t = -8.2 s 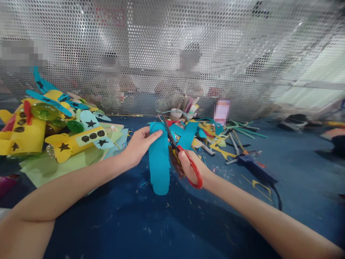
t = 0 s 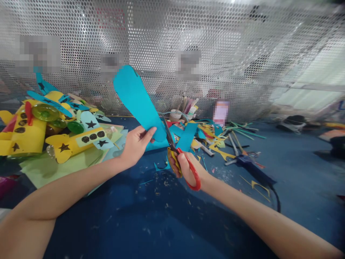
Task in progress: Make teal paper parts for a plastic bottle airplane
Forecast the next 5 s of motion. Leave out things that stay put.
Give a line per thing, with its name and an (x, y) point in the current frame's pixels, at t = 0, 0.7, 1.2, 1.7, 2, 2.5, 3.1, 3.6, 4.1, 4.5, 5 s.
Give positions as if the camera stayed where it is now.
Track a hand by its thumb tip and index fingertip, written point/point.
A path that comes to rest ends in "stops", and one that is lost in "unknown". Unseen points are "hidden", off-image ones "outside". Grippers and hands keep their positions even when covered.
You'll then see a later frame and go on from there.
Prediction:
teal paper wing with rounded ends: (140, 104) (149, 117) (147, 126) (147, 124) (155, 130) (158, 128) (158, 130) (160, 149) (164, 152) stops
scissors with red and yellow handles: (174, 150) (172, 152) (171, 152) (175, 146) (178, 142) (181, 140) (185, 138) (176, 143) (177, 147) stops
left hand: (156, 127)/(151, 138) (143, 119)/(144, 137) (140, 118)/(145, 134) (144, 119)/(145, 133) (152, 125)/(152, 138) (155, 124)/(155, 130) (149, 119)/(149, 120) (157, 123)/(155, 131) (160, 129)/(160, 135) stops

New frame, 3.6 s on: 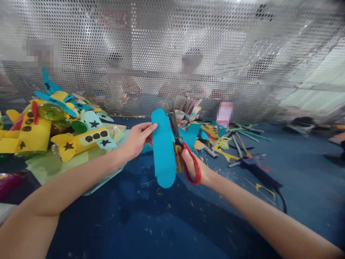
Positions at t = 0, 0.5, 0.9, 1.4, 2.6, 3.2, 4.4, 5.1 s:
teal paper wing with rounded ends: (163, 149) (167, 152) (167, 152) (169, 154) (167, 147) (168, 154) (171, 150) (172, 153)
scissors with red and yellow handles: (180, 144) (180, 148) (179, 148) (180, 148) (191, 135) (196, 145) (200, 148) (200, 148)
left hand: (160, 123)/(158, 131) (163, 129)/(162, 136) (163, 129)/(163, 136) (163, 130)/(163, 137) (160, 128)/(161, 135) (165, 138)/(165, 140) (170, 151)/(163, 156) (170, 152)/(161, 159)
right hand: (178, 148)/(172, 158) (175, 150)/(180, 162) (175, 149)/(181, 161) (175, 149)/(181, 161) (185, 136)/(183, 146) (196, 144)/(199, 139) (175, 149)/(177, 145) (177, 150)/(180, 153)

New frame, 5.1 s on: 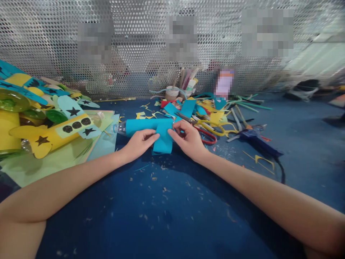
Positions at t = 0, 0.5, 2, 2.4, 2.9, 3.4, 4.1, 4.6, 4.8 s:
teal paper wing with rounded ends: (164, 135) (164, 134) (165, 123) (163, 120) (162, 120) (163, 120) (162, 121) stops
left hand: (161, 134)/(152, 142) (165, 142)/(162, 139) (162, 133)/(156, 136) (160, 131)/(154, 134) (160, 131)/(154, 134) (161, 134)/(158, 134) (162, 137)/(159, 135) (162, 136)/(158, 133) (160, 133)/(153, 130)
right hand: (169, 130)/(174, 133) (171, 128)/(175, 132) (176, 120)/(174, 129) (160, 137)/(174, 145) (162, 136)/(169, 141) (163, 136)/(173, 142) (162, 136)/(172, 143) (162, 136)/(174, 143) (164, 133)/(170, 137)

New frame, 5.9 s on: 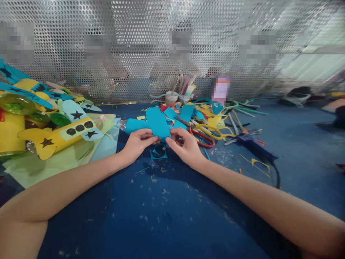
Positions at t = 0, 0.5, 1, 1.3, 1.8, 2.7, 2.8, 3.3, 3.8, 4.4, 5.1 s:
teal paper wing with rounded ends: (158, 124) (158, 124) (159, 122) (165, 123) (153, 130) (172, 139) (167, 132) (160, 140) (152, 133) (140, 114) (146, 126)
scissors with red and yellow handles: (194, 128) (194, 128) (194, 128) (194, 128) (194, 128) (194, 128) (194, 128) (194, 128) (194, 127) (176, 126) (167, 138)
plastic bottle wrapped in teal paper: (139, 125) (139, 125) (139, 125) (139, 125) (139, 125) (139, 125) (142, 117) (126, 103) stops
left hand: (161, 138)/(157, 136) (162, 137)/(155, 136) (161, 138)/(156, 134) (155, 133)/(159, 132) (157, 133)/(155, 130) (153, 127)/(159, 128) (153, 127)/(159, 124) (161, 147)/(164, 142) (153, 138)/(156, 119) (143, 116)/(143, 99) (147, 132)/(156, 110)
right hand: (165, 138)/(169, 137) (168, 133)/(169, 138) (170, 131)/(171, 139) (175, 128)/(177, 137) (159, 145)/(167, 135) (174, 132)/(176, 136) (170, 133)/(173, 138) (170, 128)/(173, 133) (191, 130)/(198, 132) (173, 120)/(180, 137) (165, 143)/(179, 152)

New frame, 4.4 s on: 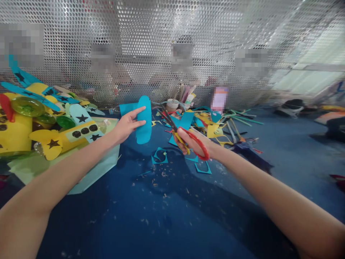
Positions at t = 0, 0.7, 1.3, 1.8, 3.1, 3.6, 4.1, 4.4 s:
teal paper wing with rounded ends: (144, 120) (149, 132) (148, 134) (146, 134) (145, 135) (143, 132) (154, 142) (155, 143)
scissors with red and yellow handles: (178, 132) (170, 143) (170, 144) (170, 144) (169, 144) (186, 130) (198, 132) (198, 132)
left hand: (147, 121)/(147, 106) (151, 137)/(159, 117) (149, 138)/(160, 119) (148, 139)/(159, 120) (147, 140)/(157, 121) (145, 136)/(151, 120) (154, 148)/(164, 133) (151, 148)/(161, 129)
right hand: (176, 127)/(181, 143) (167, 148)/(180, 157) (167, 146)/(181, 158) (167, 144)/(183, 156) (162, 150)/(183, 155) (179, 132)/(192, 139) (178, 129)/(178, 123) (169, 139)/(171, 136)

